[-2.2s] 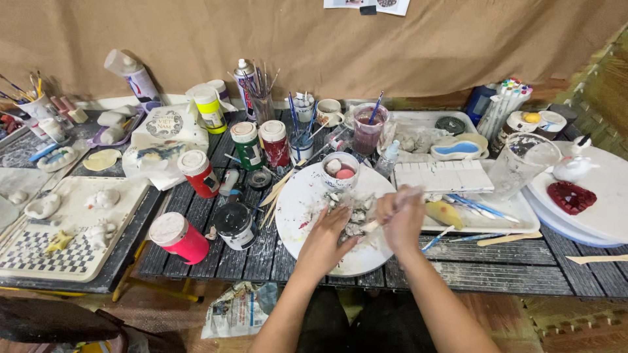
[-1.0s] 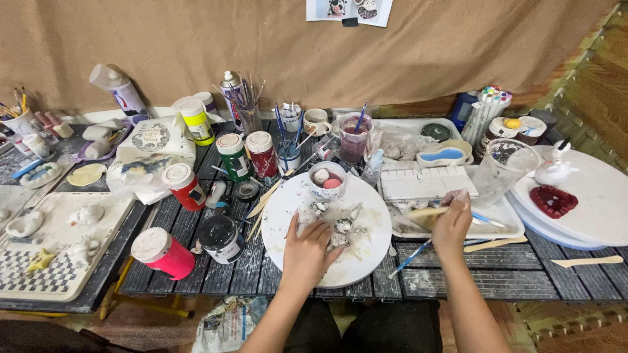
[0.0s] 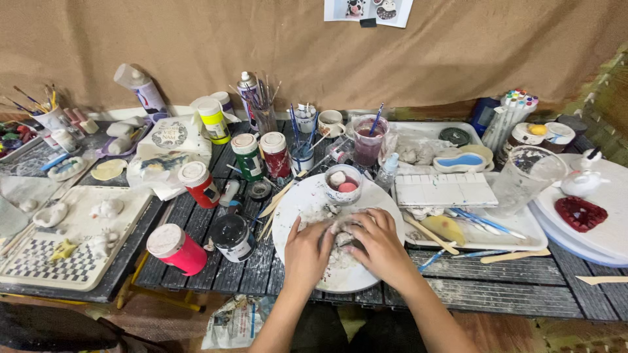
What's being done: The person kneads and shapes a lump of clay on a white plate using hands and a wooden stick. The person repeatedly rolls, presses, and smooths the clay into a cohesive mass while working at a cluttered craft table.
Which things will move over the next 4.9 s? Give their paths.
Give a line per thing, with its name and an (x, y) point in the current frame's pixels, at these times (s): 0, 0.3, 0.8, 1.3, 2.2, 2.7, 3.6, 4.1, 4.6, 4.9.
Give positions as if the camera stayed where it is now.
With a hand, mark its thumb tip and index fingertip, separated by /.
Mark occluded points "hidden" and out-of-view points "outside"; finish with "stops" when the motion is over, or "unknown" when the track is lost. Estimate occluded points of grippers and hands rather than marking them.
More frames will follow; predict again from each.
gray clay lump: (343, 232) (332, 234) (337, 238) (336, 236) (334, 238) (332, 236) (320, 238) (326, 244) (323, 236) (330, 233)
small dark-speckled clay piece: hidden hidden hidden hidden hidden (380, 214) (366, 214) stops
left hand: (331, 232)/(331, 225) (334, 251)/(318, 215) (342, 258)/(329, 219) (335, 256)/(323, 217) (335, 261)/(321, 216) (327, 256)/(323, 221) (272, 239)/(282, 202) (267, 240)/(276, 202) (277, 236)/(281, 203) (279, 236)/(283, 204)
right hand: (347, 252)/(349, 229) (359, 242)/(364, 230) (350, 245)/(353, 223) (350, 250)/(351, 223) (348, 262)/(345, 248) (379, 214)/(384, 196) (318, 256)/(334, 218) (319, 257)/(329, 220) (317, 247)/(341, 219) (325, 243)/(344, 214)

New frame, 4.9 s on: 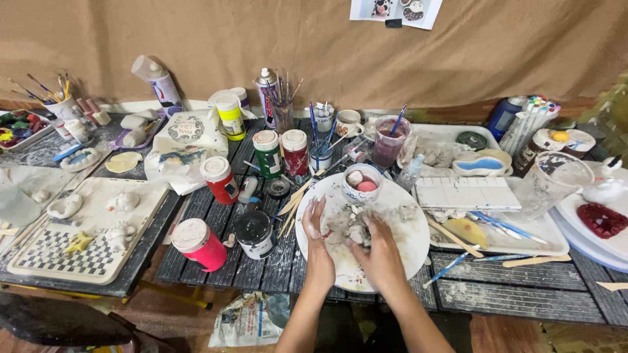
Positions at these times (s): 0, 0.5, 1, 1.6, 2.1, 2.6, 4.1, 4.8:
gray clay lump: (355, 231) (355, 228) (359, 229) (336, 236) (356, 237) (349, 230) (361, 241) (356, 240)
small clear spray bottle: (410, 172) (410, 172) (410, 172) (410, 172) (410, 172) (410, 172) (453, 209) (387, 236)
left hand: (310, 232)/(310, 201) (327, 227)/(319, 201) (364, 235)/(343, 203) (315, 230)/(310, 197) (340, 225)/(335, 197) (332, 229)/(329, 200) (338, 234)/(339, 206) (337, 236)/(338, 207)
right hand: (350, 242)/(370, 213) (352, 235)/(369, 206) (367, 238)/(372, 215) (338, 245)/(338, 223) (367, 243)/(364, 218) (352, 237)/(356, 214) (459, 201)/(462, 156) (391, 252)/(363, 223)

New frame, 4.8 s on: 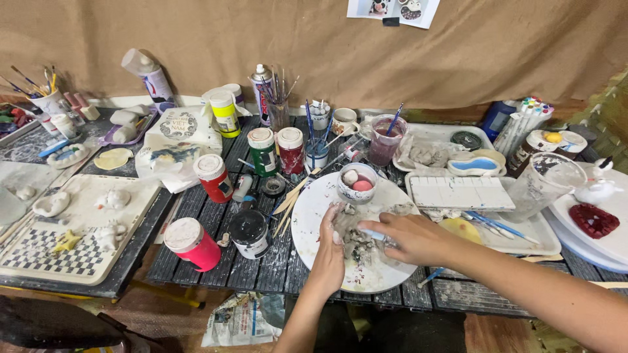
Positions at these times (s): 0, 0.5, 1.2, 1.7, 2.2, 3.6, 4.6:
gray clay lump: (353, 240) (351, 238) (346, 240) (343, 237) (341, 227) hidden (360, 239)
small clear spray bottle: (385, 236) (378, 242) (368, 246) (370, 243) (375, 234) (364, 241) (402, 159)
left hand: (335, 236)/(335, 206) (332, 236)/(338, 207) (320, 229)/(337, 208) (353, 242)/(343, 224) (342, 218)/(340, 213) (339, 203)/(362, 176) (367, 252)/(367, 228)
right hand: (388, 252)/(360, 223) (382, 260)/(353, 233) (379, 265)/(345, 244) (380, 263)/(361, 218) (386, 253)/(389, 226) (373, 265)/(378, 253) (387, 163)/(409, 152)

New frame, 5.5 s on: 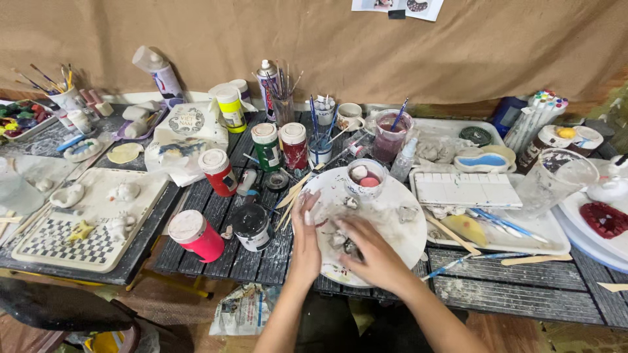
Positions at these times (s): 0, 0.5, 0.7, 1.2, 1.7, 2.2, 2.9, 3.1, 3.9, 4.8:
gray clay lump: (341, 241) (362, 236) (367, 233) (365, 237) (362, 235) (360, 240) (368, 226) (371, 222) (365, 226) (336, 237)
left hand: (306, 217)/(302, 192) (324, 221)/(315, 197) (328, 218)/(331, 203) (362, 257)/(357, 223) (355, 262)/(349, 228) (355, 267)/(347, 225) (369, 225)/(362, 230) (370, 225)/(362, 225) (335, 223)/(330, 203) (318, 240)/(305, 207)
right hand: (341, 256)/(340, 221) (350, 246)/(349, 228) (366, 230)/(368, 216) (384, 242)/(376, 218) (376, 232)/(377, 213) (367, 260)/(367, 244) (376, 227)/(376, 218) (378, 225)/(378, 214) (381, 235)/(382, 211) (338, 255)/(343, 223)

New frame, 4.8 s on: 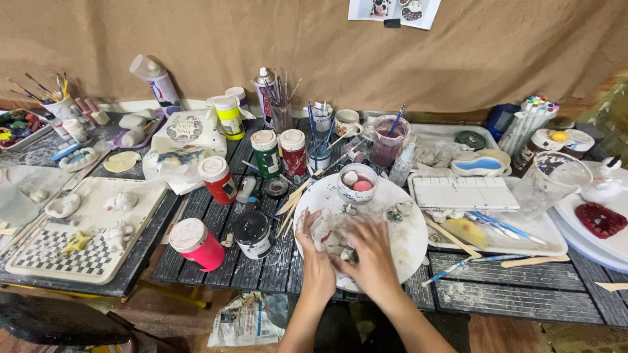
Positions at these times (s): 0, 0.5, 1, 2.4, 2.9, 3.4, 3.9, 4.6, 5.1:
gray clay lump: (335, 240) (332, 238) (337, 238) (359, 202) (354, 213) (355, 208) (375, 218) (352, 233) (363, 229)
left hand: (316, 243)/(303, 210) (308, 237)/(304, 207) (313, 232)/(311, 205) (348, 206)/(353, 191) (348, 210)/(341, 195) (336, 201)/(334, 178) (375, 228)/(367, 202) (325, 241)/(326, 229) (353, 250)/(357, 226)
right hand: (336, 258)/(341, 226) (336, 260)/(338, 225) (340, 251)/(340, 235) (368, 204)/(356, 196) (360, 212)/(348, 193) (362, 210)/(354, 197) (391, 204)/(378, 204) (379, 209)/(377, 205) (384, 217)/(376, 208)

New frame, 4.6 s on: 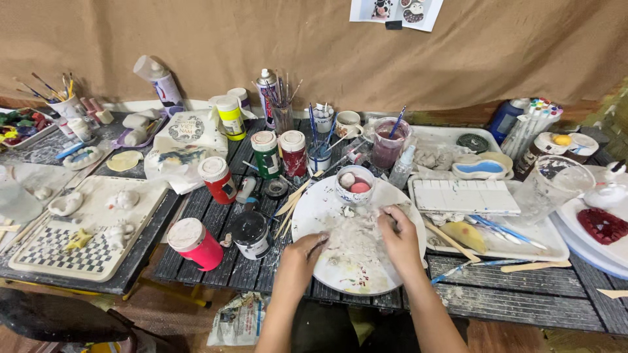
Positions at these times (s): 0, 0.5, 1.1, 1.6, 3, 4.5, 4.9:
gray clay lump: (351, 238) (363, 235) (337, 233) (342, 235) (335, 242) (374, 220) (375, 231)
left hand: (325, 246)/(326, 234) (352, 256)/(357, 232) (316, 234)/(313, 215) (320, 233)/(314, 211) (318, 239)/(304, 210) (366, 227)/(366, 198) (358, 233)/(334, 200)
right hand: (380, 215)/(378, 211) (385, 224)/(377, 214) (342, 255)/(350, 232) (346, 246)/(351, 232) (346, 256)/(345, 245) (385, 219)/(372, 202) (390, 209)/(377, 218)

